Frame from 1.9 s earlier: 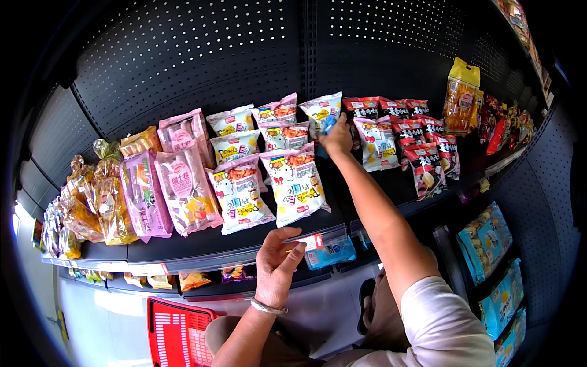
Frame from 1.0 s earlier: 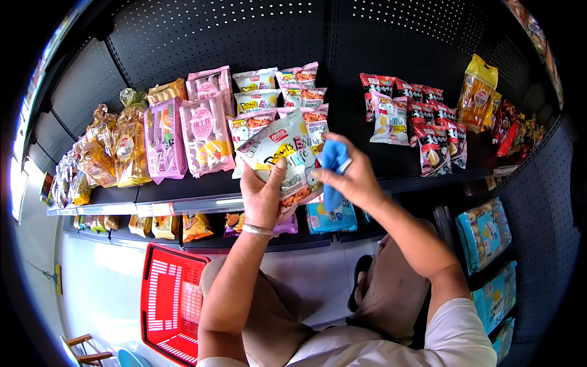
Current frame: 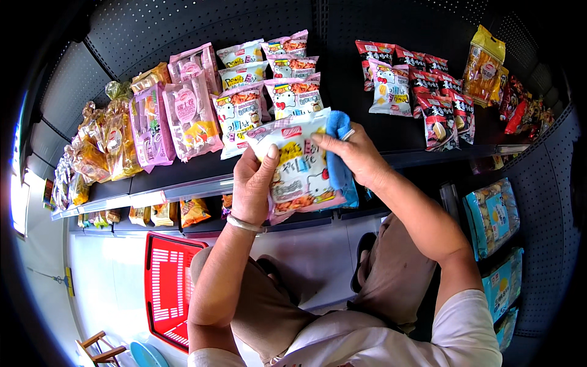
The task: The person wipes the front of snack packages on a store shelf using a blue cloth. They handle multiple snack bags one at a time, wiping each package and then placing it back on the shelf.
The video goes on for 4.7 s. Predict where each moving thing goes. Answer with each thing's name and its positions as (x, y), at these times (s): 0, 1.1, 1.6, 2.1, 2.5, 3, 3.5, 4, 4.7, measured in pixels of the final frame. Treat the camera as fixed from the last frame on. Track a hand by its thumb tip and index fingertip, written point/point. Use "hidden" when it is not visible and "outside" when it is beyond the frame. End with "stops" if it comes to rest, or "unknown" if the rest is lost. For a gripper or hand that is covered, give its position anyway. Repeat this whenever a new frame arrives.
blue cloth: (337, 151) (291, 168) (296, 159) (303, 168) (317, 159) (321, 160) (312, 198) (305, 165) (295, 158)
white and pink Hello Kitty snack bag: (295, 167) (269, 150) (278, 179) (273, 164) (283, 165) (303, 174) (271, 161) (272, 145) (273, 138)
left hand: (276, 149)/(279, 141) (252, 146)/(278, 145) (265, 160)/(280, 149) (236, 146)/(264, 137) (239, 143)/(272, 138) (269, 153)/(296, 152) (233, 142)/(259, 136) (227, 141)/(249, 134) (274, 148)/(277, 137)
right hand: (314, 138)/(315, 137) (279, 220)/(261, 175) (278, 205)/(272, 156) (291, 183)/(296, 134) (298, 162)/(301, 141) (321, 119)/(291, 131) (305, 164)/(288, 175) (289, 183)/(293, 158) (284, 184)/(307, 115)

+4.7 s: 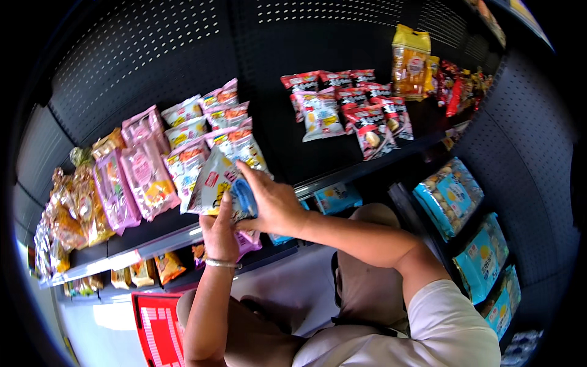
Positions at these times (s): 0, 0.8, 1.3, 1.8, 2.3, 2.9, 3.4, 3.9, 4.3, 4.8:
blue cloth: (243, 199) (346, 140) (330, 144) (270, 171) (264, 190) (231, 187) (240, 184) (235, 192) (254, 185) (261, 167)
white and pink Hello Kitty snack bag: (218, 186) (336, 131) (321, 131) (336, 138) stops
white and pink Hello Kitty snack bag: (240, 147) (240, 147) (240, 147) (238, 158) (219, 198) (251, 183) (217, 200) (218, 209) (225, 207) (229, 205)
left hand: (224, 194)/(225, 184) (242, 192)/(239, 186) (234, 194)/(233, 186) (221, 199)/(221, 195) (222, 192)/(219, 181) (250, 212)/(241, 187) (219, 198)/(219, 186) (212, 202)/(220, 193) (209, 196)/(219, 191) (202, 194)/(216, 189)
right hand: (239, 224)/(245, 159) (337, 141)/(362, 114) (322, 141)/(342, 111) (257, 169)/(266, 158) (250, 197)/(248, 188) (227, 230)/(210, 203) (239, 213)/(228, 180) (234, 203)/(230, 167) (242, 181)/(238, 178) (261, 147)/(252, 160)

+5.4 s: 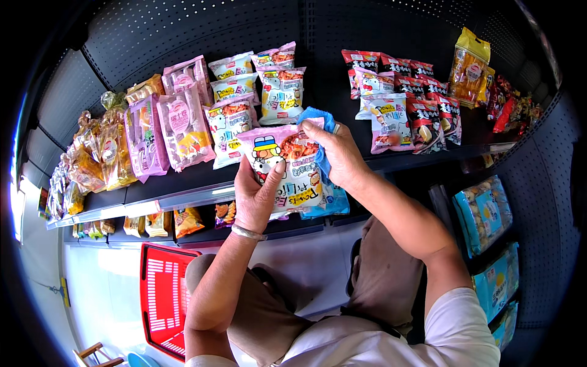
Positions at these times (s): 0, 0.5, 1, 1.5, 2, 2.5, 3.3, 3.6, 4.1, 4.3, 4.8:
blue cloth: (320, 133) (310, 140) (278, 148) (262, 180) (293, 155) (299, 154) (299, 177) (288, 198) (295, 198) (294, 212) (308, 162)
white and pink Hello Kitty snack bag: (287, 167) (282, 158) (260, 177) (254, 163) (260, 178) (265, 166) (264, 169) (250, 173) (244, 188) (243, 199) (263, 154)
left hand: (282, 163)/(272, 151) (273, 163)/(253, 143) (217, 156)/(259, 138) (221, 155)/(260, 146) (215, 152)/(260, 138) (238, 150)/(244, 144) (239, 152)/(256, 149) (208, 150)/(236, 143) (220, 164)/(244, 152) (216, 160)/(248, 151) (258, 160)/(257, 150)
right hand: (306, 122)/(299, 126) (306, 125)/(291, 132) (274, 162)/(271, 132) (257, 239)/(236, 194) (278, 159)/(272, 151) (279, 174)/(285, 143) (273, 185)/(280, 150) (268, 211)/(271, 187) (277, 179)/(268, 179) (269, 213)/(261, 201) (289, 170)/(294, 158)

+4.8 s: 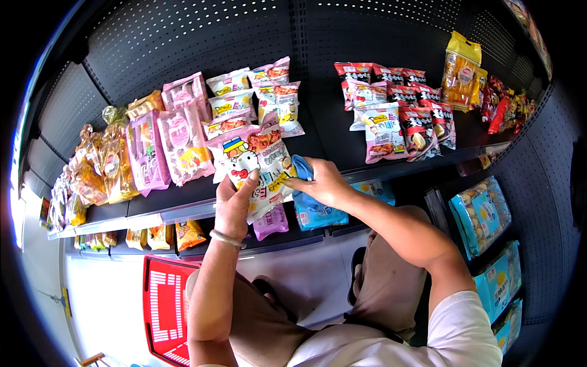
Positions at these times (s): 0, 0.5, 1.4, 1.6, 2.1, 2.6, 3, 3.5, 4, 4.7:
blue cloth: (304, 174) (302, 177) (350, 89) (341, 93) (334, 92) (319, 145) (351, 157) (314, 138) (297, 138) (301, 174)
white and pink Hello Kitty snack bag: (260, 168) (268, 174) (331, 79) (323, 82) (315, 86) stops
white and pink Hello Kitty snack bag: (280, 107) (280, 107) (280, 107) (280, 107) (280, 107) (280, 107) (280, 107) (280, 107) (274, 111) (249, 160)
left hand: (256, 174)/(255, 165) (267, 179)/(267, 174) (260, 176)/(262, 172) (263, 176)/(265, 173) (264, 180)/(267, 177) (265, 179)/(266, 175) (273, 179)/(274, 174) (276, 177)/(276, 173) (264, 177)/(263, 173) (261, 169)/(252, 154)
right hand: (286, 183)/(290, 171) (283, 185)/(289, 164) (343, 86)/(358, 81) (334, 86)/(348, 80) (331, 86)/(343, 78) (312, 136)/(318, 129) (346, 145)/(349, 141) (302, 120)/(312, 121) (286, 127)/(299, 123) (284, 179)/(286, 159)

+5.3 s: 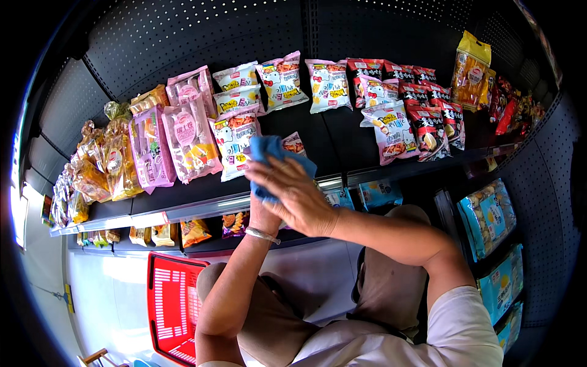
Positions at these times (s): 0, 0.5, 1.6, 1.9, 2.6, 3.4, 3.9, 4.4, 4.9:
blue cloth: (277, 161) (280, 152) (305, 168) (308, 164) (305, 168) (284, 172) (274, 160) (272, 177) (298, 181)
white and pink Hello Kitty snack bag: (286, 156) (264, 183) (271, 171) (277, 168) (277, 171) (256, 172) (260, 180) (240, 172) (249, 172)
left hand: (289, 186)/(280, 164) (277, 186)/(276, 170) (262, 174)/(265, 163) (261, 169)/(261, 165) (261, 168)/(259, 163) (253, 168)/(260, 151) (247, 172)/(267, 157) (210, 167)/(243, 148) (213, 169)/(248, 151)
right hand: (263, 202)/(250, 171) (274, 189)/(267, 152) (293, 154)/(289, 157) (289, 159)/(289, 148) (282, 174)/(279, 156) (275, 195)/(274, 149) (264, 202)/(254, 158) (263, 225)/(254, 175) (278, 183)/(274, 176)

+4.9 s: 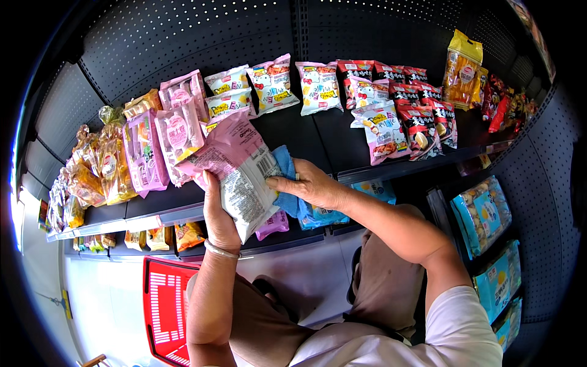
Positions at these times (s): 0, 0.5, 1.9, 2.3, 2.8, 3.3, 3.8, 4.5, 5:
blue cloth: (287, 182) (295, 177) (304, 168) (276, 191) (272, 191) (286, 183) (295, 176) (302, 180) (306, 173)
white and pink Hello Kitty snack bag: (236, 172) (261, 173) (272, 152) (244, 175) (240, 176) (246, 182) (257, 168) (274, 192) (272, 181)
left hand: (203, 171)/(237, 153) (245, 169)/(249, 162) (240, 170)/(234, 161) (244, 171)/(250, 156) (231, 170)/(249, 155) (219, 169)/(248, 152) (220, 166)/(234, 156) (264, 175)/(263, 170) (265, 174)/(263, 168)
right hand: (267, 184)/(264, 177) (283, 164)/(280, 162) (279, 168)/(285, 154) (262, 201)/(265, 157) (263, 192)/(259, 155) (273, 173)/(270, 145) (277, 167)/(285, 150) (282, 164)/(280, 158) (286, 163)/(290, 157)

